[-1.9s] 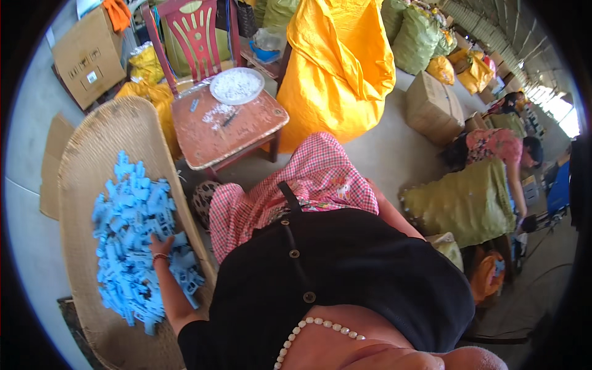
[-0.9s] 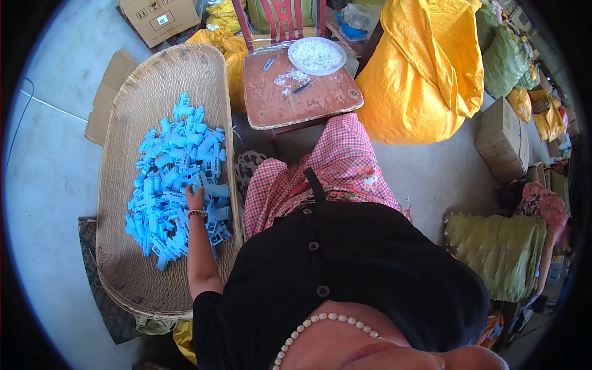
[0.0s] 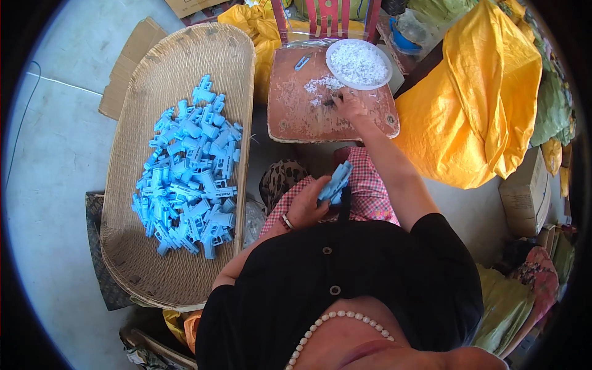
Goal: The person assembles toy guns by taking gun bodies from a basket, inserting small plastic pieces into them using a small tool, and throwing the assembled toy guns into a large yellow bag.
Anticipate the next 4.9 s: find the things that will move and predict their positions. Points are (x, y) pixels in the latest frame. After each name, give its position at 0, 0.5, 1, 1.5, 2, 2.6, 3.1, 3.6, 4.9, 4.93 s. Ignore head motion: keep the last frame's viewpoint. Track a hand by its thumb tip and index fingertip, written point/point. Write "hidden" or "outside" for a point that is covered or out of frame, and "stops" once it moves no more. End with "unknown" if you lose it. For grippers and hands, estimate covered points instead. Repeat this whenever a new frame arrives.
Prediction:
blue toy gun: (337, 183) (348, 192) (343, 179) (344, 178) (344, 178) (353, 186) (341, 180) (340, 178) (338, 175) (336, 173)
small metal tool with black handle: (330, 101) (362, 117) hidden hidden hidden hidden (400, 225) (408, 227) stops
left hand: (325, 199)/(325, 175) (332, 213)/(347, 195) (340, 206)/(346, 181) (342, 202)/(351, 178) (345, 201)/(350, 178) (350, 199)/(357, 179) (341, 183)/(347, 171) (341, 178)/(347, 167) (333, 177)/(340, 162) (331, 173)/(337, 157)
right hand: (336, 99)/(340, 97) (362, 109)/(361, 100) (356, 83)/(362, 73) (354, 77)/(357, 70) (342, 97)/(344, 86) (351, 126)/(355, 118) (391, 218)/(388, 216) (395, 220)/(397, 219) (394, 221)/(392, 218) (395, 219)/(391, 216)

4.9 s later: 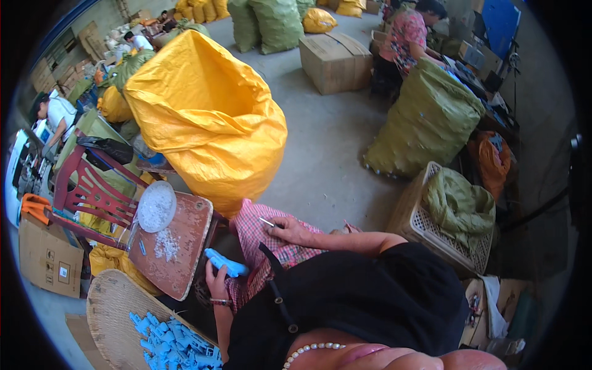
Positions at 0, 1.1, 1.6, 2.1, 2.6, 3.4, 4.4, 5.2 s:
blue toy gun: (226, 264) (226, 265) (225, 265) (225, 266) (221, 264) (226, 262) (257, 220) hidden
small metal tool with black handle: (270, 224) (236, 255) (235, 252) (226, 253) (220, 249) (231, 252) hidden (205, 84)
left hand: (223, 268)/(214, 257) (240, 268)/(222, 257) (240, 269)/(223, 258) (237, 266)/(224, 258) (232, 265)/(213, 257) (241, 262)/(223, 255) (246, 273)/(240, 274) (282, 357)/(280, 344)
right hand: (270, 230)/(268, 232) (226, 255)/(229, 255) (228, 256)/(229, 255) (231, 261)/(231, 261) (221, 255)/(220, 253) (231, 249)/(233, 249) (265, 207)/(260, 197) (200, 102)/(197, 99)

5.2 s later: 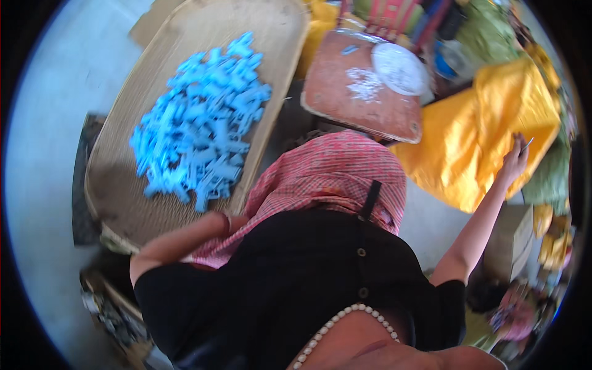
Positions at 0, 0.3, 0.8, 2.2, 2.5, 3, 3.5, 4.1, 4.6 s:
small metal tool with black handle: (525, 146) (374, 122) (393, 132) (378, 166) (377, 168) (376, 168) (378, 176) (376, 179) (381, 161)
left hand: (251, 234)/(266, 230) (279, 194)/(279, 191) (269, 90)/(265, 83) (361, 187)/(367, 161) (362, 184)/(370, 163) (364, 179)/(368, 161) (364, 186)/(370, 161) (364, 188)/(371, 165) (363, 182)/(365, 156)
right hand: (512, 139)/(512, 133) (369, 128)/(364, 120) (385, 132)/(384, 130) (371, 174)/(373, 171) (370, 176)/(373, 171) (372, 173)/(370, 170) (380, 183)/(377, 172) (381, 182)/(378, 177) (380, 162)/(379, 155)

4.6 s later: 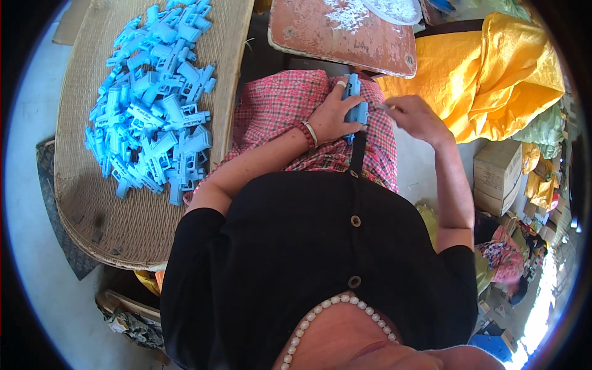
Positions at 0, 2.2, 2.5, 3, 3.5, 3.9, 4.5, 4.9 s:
blue toy gun: (197, 80) (360, 115) (358, 111) (359, 114) (357, 113) (358, 113) (356, 115) (365, 116)
small metal tool with black handle: (384, 105) (357, 37) (378, 99) (380, 104) (378, 116) (386, 118) (373, 121) (386, 89)
left hand: (362, 128)/(363, 98) (360, 131)/(362, 102) (359, 129)/(361, 98) (361, 122)/(362, 102) (362, 130)/(365, 102) (362, 130)/(365, 101) (357, 132)/(365, 106) (363, 123)/(368, 84)
right hand: (383, 107)/(381, 97) (358, 47)/(362, 39) (375, 105)/(373, 103) (376, 110)/(373, 108) (381, 125)/(378, 111) (391, 128)/(385, 117) (381, 124)/(374, 117) (369, 110)/(374, 93)

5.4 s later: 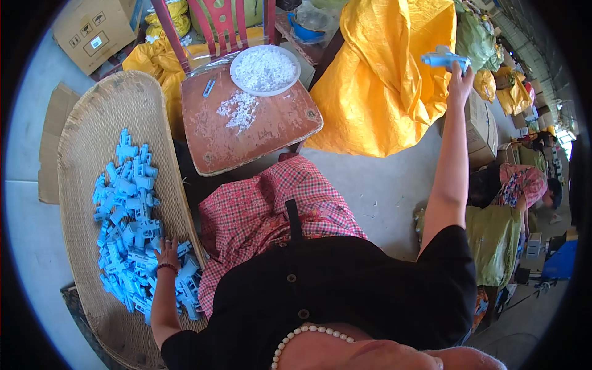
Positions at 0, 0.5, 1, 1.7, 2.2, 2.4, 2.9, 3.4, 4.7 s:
blue toy gun: (165, 245) (163, 240) (274, 190) (289, 200) (273, 206) (272, 205) (271, 203) stops
small metal tool with black handle: (295, 119) (293, 91) (297, 108) (328, 165) (310, 180) (311, 179) (306, 173) (310, 178) (307, 193)
left hand: (177, 266)/(173, 238) (163, 243)/(158, 235) (271, 184)/(268, 175) (311, 203)/(303, 178) (300, 210)/(290, 184) (301, 209)/(292, 184) unknown
right hand: (451, 61)/(458, 62) (287, 98)/(287, 91) (293, 116)/(296, 112) (321, 179)/(318, 177) (305, 190)/(300, 189) (306, 190)/(301, 188) (302, 187)/(298, 186) (306, 196)/(303, 193) (313, 191)/(307, 188)

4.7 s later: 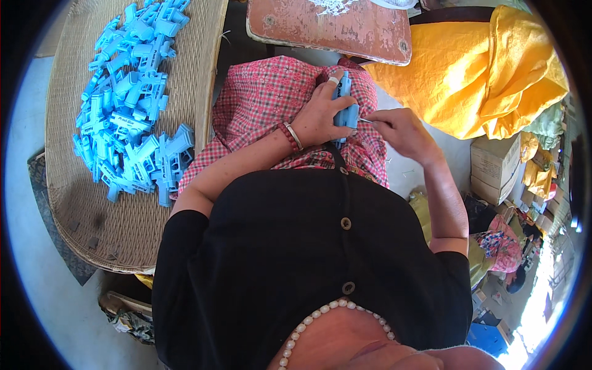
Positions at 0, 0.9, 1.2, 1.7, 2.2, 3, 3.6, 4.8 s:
blue toy gun: (346, 107) (480, 96) (524, 91) hidden hidden hidden hidden hidden
blue toy gun: hidden hidden hidden (146, 105) (339, 92) (338, 117) stops
small metal tool with black handle: (367, 120) (517, 104) (547, 105) (326, 14) (389, 44) (392, 96) (373, 96) (355, 108)
left hand: (350, 130)/(355, 102) (173, 150)/(171, 126) (176, 143)/(169, 124) (149, 113)/(140, 110) (321, 90)/(330, 91) (347, 128)/(350, 93) (346, 120)/(347, 99) (344, 128)/(345, 96)
right hand: (376, 123)/(368, 115) (476, 122)/(478, 118) (541, 98)/(538, 92) (327, 20)/(329, 10) (373, 48)/(374, 45) (376, 107)/(371, 101) (358, 109)/(355, 106) (363, 108)/(358, 104)

